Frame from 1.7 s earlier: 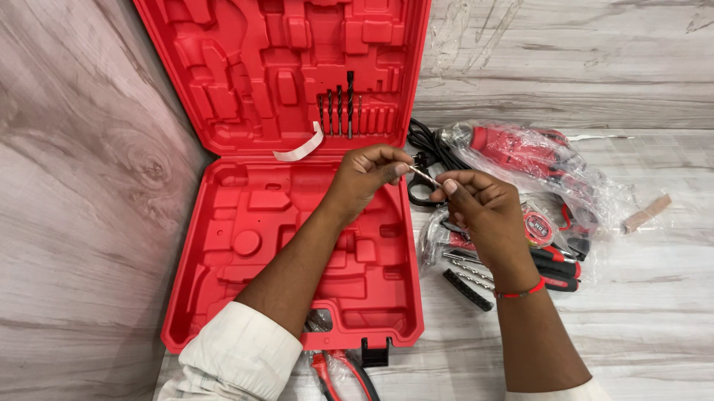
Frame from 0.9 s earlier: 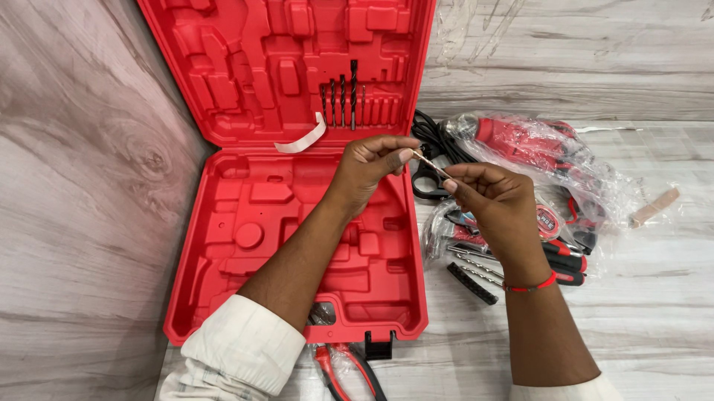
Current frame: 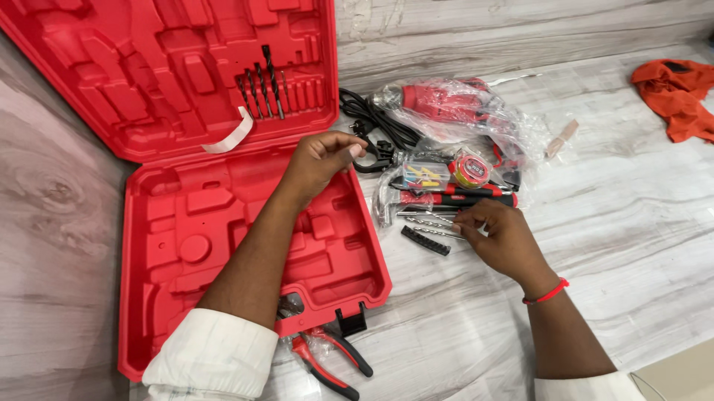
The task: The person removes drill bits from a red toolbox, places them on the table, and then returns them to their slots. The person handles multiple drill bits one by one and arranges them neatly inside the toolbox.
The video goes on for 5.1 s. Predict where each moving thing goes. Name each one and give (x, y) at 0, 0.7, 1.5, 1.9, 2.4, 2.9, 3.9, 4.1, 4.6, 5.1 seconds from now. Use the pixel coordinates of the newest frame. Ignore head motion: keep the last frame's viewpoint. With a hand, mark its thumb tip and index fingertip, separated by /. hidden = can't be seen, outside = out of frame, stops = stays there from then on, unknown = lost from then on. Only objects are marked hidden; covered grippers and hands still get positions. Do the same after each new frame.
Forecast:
silver drill bit: (442, 221) (432, 225) (421, 225) hidden hidden hidden hidden hidden hidden hidden
thin silver drill bit: (286, 90) (286, 90) (286, 90) (286, 90) (277, 69) (279, 73) (358, 119) (345, 126) (340, 115) (336, 118)
left hand: (357, 148)/(364, 144) (352, 147)/(358, 142) (302, 120)/(303, 116) (288, 118)/(274, 98) (283, 127)/(255, 89) (280, 127)/(258, 87) (339, 129)/(343, 114) (341, 129)/(344, 114) (322, 118)/(326, 108) (312, 116)/(319, 105)
right hand: (454, 225)/(454, 220) (442, 233)/(449, 226) (395, 130)/(387, 132) (275, 82)/(281, 72) (271, 73)/(274, 72) (275, 74)/(275, 74) (366, 118)/(358, 117) (357, 126)/(345, 122) (370, 118)/(363, 113) (367, 128)/(362, 116)

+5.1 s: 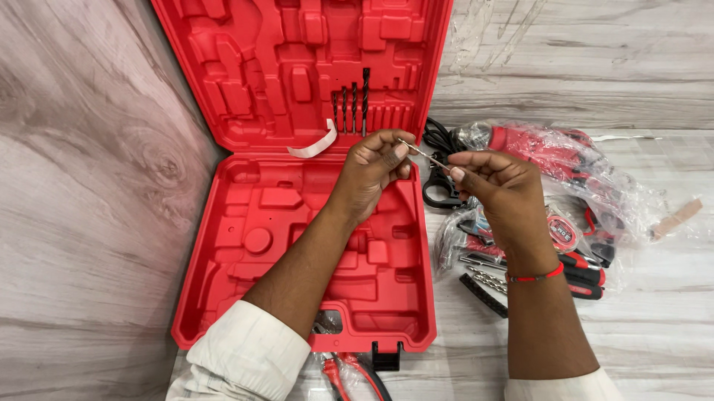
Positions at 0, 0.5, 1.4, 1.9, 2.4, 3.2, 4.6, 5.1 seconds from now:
thin silver drill bit: (424, 154) (426, 156) (464, 204) (501, 280) (502, 280) hidden hidden hidden
large black drill bit: (365, 102) (365, 102) (365, 102) (365, 102) (365, 102) (371, 87) (371, 94) (397, 90)
left hand: (402, 147)/(410, 138) (409, 152)/(416, 145) (402, 147)/(406, 155) (393, 141)/(398, 150) (392, 139)/(398, 146) (365, 136)/(361, 119) (346, 113)/(342, 68) (360, 111)/(350, 67)
right hand: (455, 170)/(452, 157) (451, 174)/(448, 161) (477, 217)/(478, 214) (518, 295)/(521, 288) (514, 291)/(522, 281) (370, 81)/(370, 88) (359, 96)/(370, 99) (389, 75)/(397, 86)

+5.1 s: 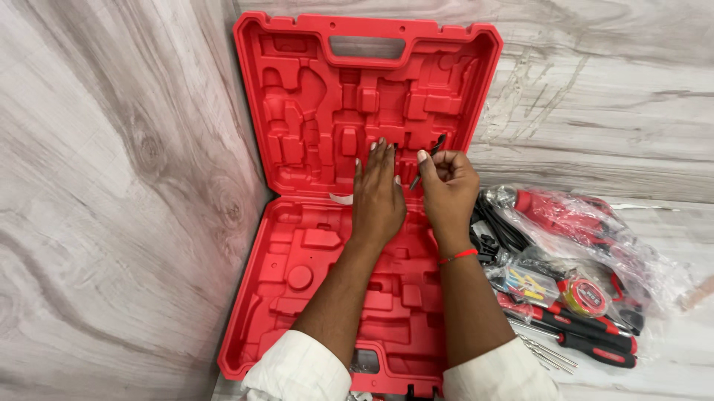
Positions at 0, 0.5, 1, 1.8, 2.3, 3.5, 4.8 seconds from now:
large black drill bit: (427, 163) (502, 248) (493, 244) (492, 248) (493, 251) (570, 322) (562, 366)
left hand: (396, 178)/(390, 144) (474, 226)/(485, 219) (475, 231)/(485, 224) (466, 220)/(474, 224) (460, 219)/(464, 220) (458, 228)/(463, 229) (456, 228)/(459, 229)
right hand: (424, 153)/(430, 161) (502, 234)/(486, 235) (489, 240)/(479, 227) (478, 247)/(481, 234) (476, 250)/(486, 241) (571, 326)/(568, 310) (538, 374)/(536, 366)

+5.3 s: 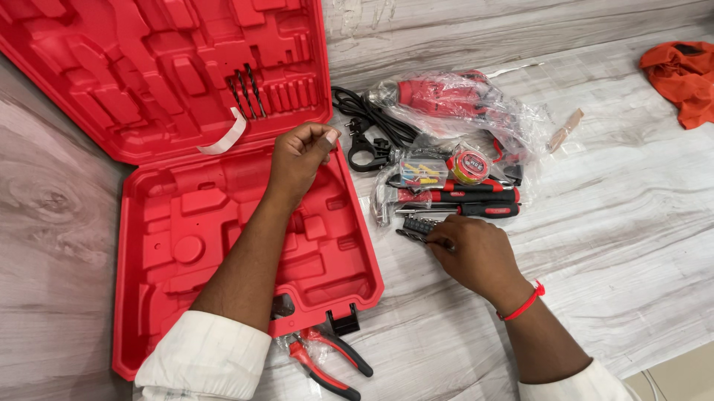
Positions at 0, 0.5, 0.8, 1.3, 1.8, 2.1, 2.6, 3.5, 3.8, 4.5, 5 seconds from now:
large black drill bit: (421, 239) (418, 252) (418, 252) (418, 252) (416, 257) (413, 241) (415, 243) (386, 231) (374, 227) stops
medium black drill bit: (255, 90) (255, 90) (255, 90) (255, 90) (255, 90) (255, 90) (255, 90) (255, 90) (250, 67) (251, 74) (255, 82)
left hand: (334, 134)/(338, 135) (332, 134)/(337, 135) (333, 134)/(337, 135) (332, 133)/(336, 134) (332, 133)/(336, 135) (330, 133)/(335, 135) (329, 133)/(334, 136) (245, 101)/(244, 98) (223, 100)/(206, 74) (230, 104)/(188, 59) (230, 110)/(188, 60)
right hand: (432, 247)/(434, 243) (434, 238)/(440, 225) (434, 243)/(442, 226) (434, 242)/(440, 221) (432, 260)/(434, 252) (431, 249)/(438, 242) (438, 246)/(450, 239) (257, 78)/(260, 81) (238, 65)/(250, 68) (238, 72)/(244, 74) (239, 77)/(246, 80)

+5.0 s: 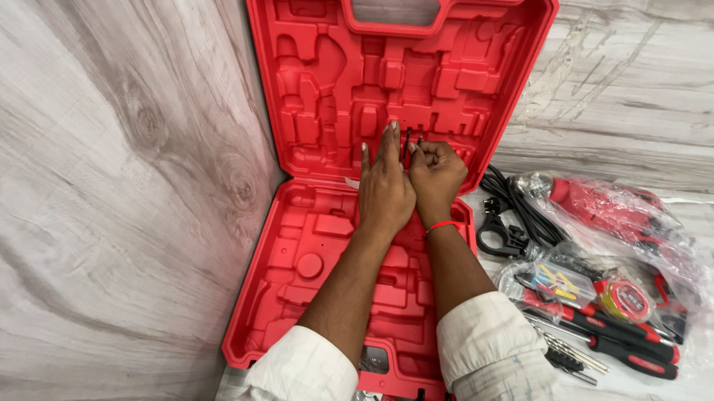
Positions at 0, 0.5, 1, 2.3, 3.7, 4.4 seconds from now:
medium black drill bit: (418, 147) (476, 170) (496, 200) (493, 220) (496, 223) (517, 224)
left hand: (397, 169)/(386, 124) (448, 173)/(447, 150) (486, 201)/(494, 183) (482, 205)/(487, 184) (486, 205)/(493, 185) (488, 208)/(483, 202)
right hand: (414, 144)/(417, 147) (482, 166)/(479, 164) (501, 203)/(485, 195) (495, 209)/(480, 206) (498, 210)/(479, 207) (520, 215)/(502, 204)

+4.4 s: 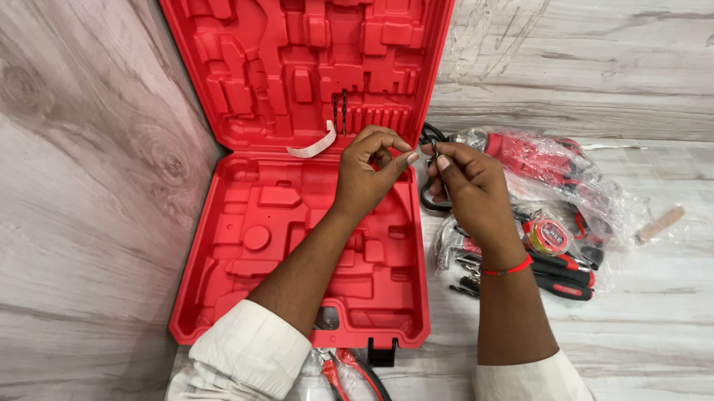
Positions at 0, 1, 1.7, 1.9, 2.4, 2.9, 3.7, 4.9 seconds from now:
medium black drill bit: (440, 169) (482, 316) (484, 310) (477, 303) (479, 303) hidden hidden hidden
small black drill bit: (344, 113) (344, 113) (344, 113) (344, 113) (344, 113) (344, 113) (332, 98) (363, 115)
left hand: (413, 156)/(407, 150) (422, 172)/(418, 173) (420, 165)/(417, 173) (418, 164)/(416, 172) (409, 161)/(411, 155) (338, 131)/(333, 114) (324, 121)/(307, 82) (326, 118)/(320, 90)
right hand: (440, 159)/(424, 151) (488, 324)/(485, 313) (499, 316)/(498, 310) (490, 312)/(493, 307) (576, 271)/(572, 272) (433, 116)/(426, 119) (333, 95)/(336, 96) (367, 97)/(364, 101)

